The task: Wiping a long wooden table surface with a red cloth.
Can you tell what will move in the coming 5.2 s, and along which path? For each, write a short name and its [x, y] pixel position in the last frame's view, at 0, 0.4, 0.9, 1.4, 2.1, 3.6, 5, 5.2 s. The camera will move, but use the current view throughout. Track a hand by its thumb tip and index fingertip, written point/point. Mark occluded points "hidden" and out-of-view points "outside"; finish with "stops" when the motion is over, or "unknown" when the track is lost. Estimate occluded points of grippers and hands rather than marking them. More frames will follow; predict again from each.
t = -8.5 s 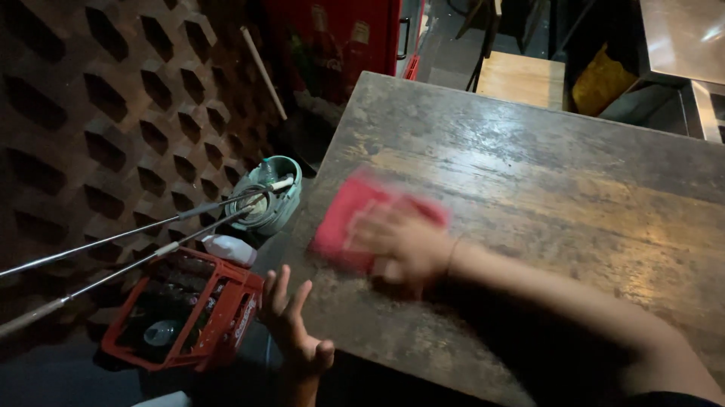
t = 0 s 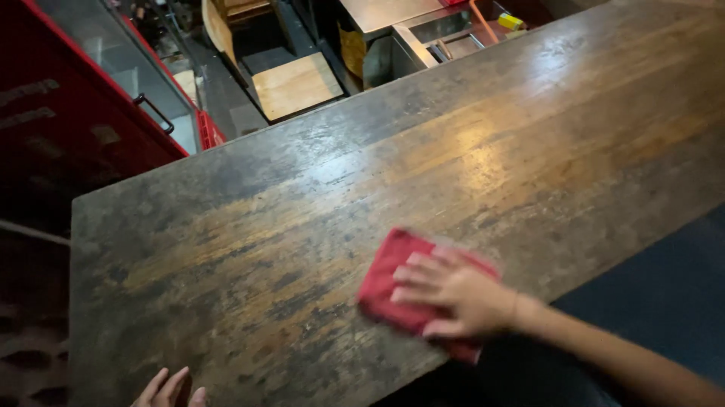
folded red cloth: [426, 293] [522, 257] [575, 269] [581, 253] [424, 326] [472, 172] [369, 232] [439, 122]
left hand: [204, 387]/[180, 369] [237, 376]/[223, 349] [251, 371]/[253, 338] [256, 374]/[254, 340] [265, 375]/[257, 339] [282, 384]/[271, 355] [273, 361]/[261, 345] [274, 360]/[261, 345]
right hand: [425, 336]/[394, 296] [490, 291]/[485, 247] [541, 290]/[537, 260] [532, 270]/[531, 235] [421, 359]/[393, 323] [435, 187]/[436, 164] [366, 242]/[340, 235] [414, 130]/[407, 116]

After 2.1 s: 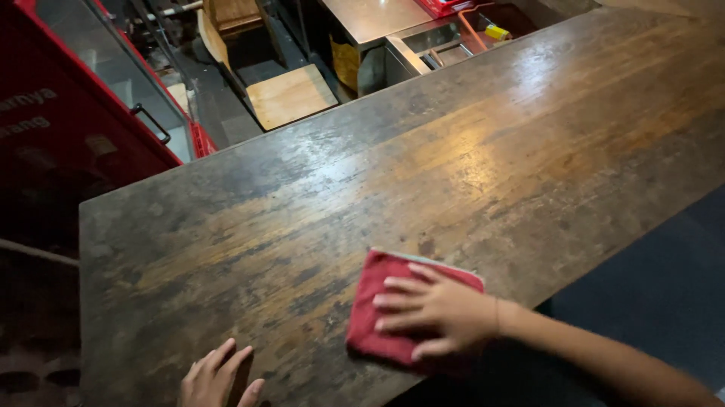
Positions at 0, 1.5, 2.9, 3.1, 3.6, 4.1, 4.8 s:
folded red cloth: [412, 310] [444, 158] [350, 226] [408, 112] [305, 192] [254, 164] [457, 81]
left hand: [258, 382]/[247, 346] [277, 388]/[263, 360] [265, 366]/[251, 351] [267, 364]/[251, 352] [267, 373]/[253, 353] [287, 355]/[275, 340] [268, 369]/[246, 350]
right hand: [413, 342]/[382, 311] [410, 176]/[408, 153] [348, 236]/[321, 231] [384, 122]/[376, 109] [298, 208]/[275, 197] [224, 177]/[231, 168] [421, 80]/[430, 70]

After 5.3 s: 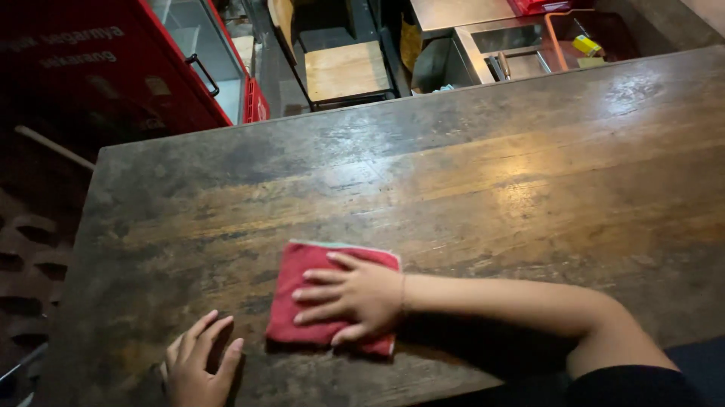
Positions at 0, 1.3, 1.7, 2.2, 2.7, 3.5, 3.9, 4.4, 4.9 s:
folded red cloth: [334, 298] [440, 234] [551, 146] [604, 214] [626, 217] [492, 202] [478, 170] [408, 253] [381, 341]
left hand: [236, 343]/[226, 320] [180, 334]/[176, 321] [179, 334]/[172, 321] [190, 315]/[184, 305] [202, 314]/[196, 304] [209, 323]/[205, 309] [217, 319]/[208, 303] [211, 337]/[209, 323] [219, 346]/[227, 336]
right hand: [337, 332]/[301, 304] [433, 264]/[408, 235] [511, 160]/[506, 133] [575, 228]/[563, 199] [594, 227]/[586, 195] [475, 232]/[453, 201] [459, 190]/[440, 172] [415, 266]/[383, 264] [393, 357]/[357, 361]

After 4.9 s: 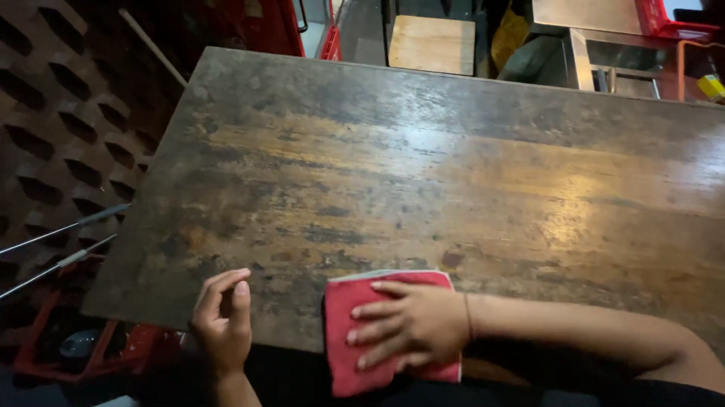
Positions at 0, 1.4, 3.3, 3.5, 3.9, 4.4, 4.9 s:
folded red cloth: [391, 330] [278, 297] [217, 132] [181, 248] [360, 94] [386, 147] [272, 308]
left hand: [238, 281]/[247, 274] [170, 295]/[193, 289] unknown
right hand: [398, 348]/[363, 341] [283, 315]/[251, 313] [209, 151]/[194, 132] [184, 268]/[153, 260] [327, 105]/[328, 86] [364, 159]/[359, 141] [273, 332]/[243, 312]

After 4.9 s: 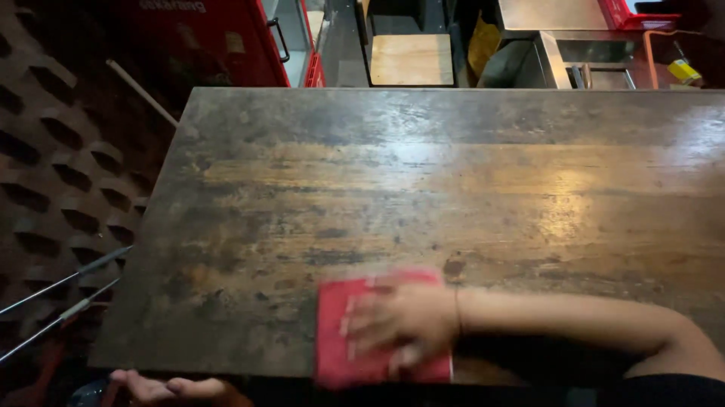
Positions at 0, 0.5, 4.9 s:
folded red cloth: [383, 328] [377, 237] [573, 131]
left hand: [169, 386]/[131, 370] [211, 406]/[165, 392] unknown
right hand: [391, 352]/[353, 335] [390, 270]/[357, 255] [543, 121]/[558, 104]

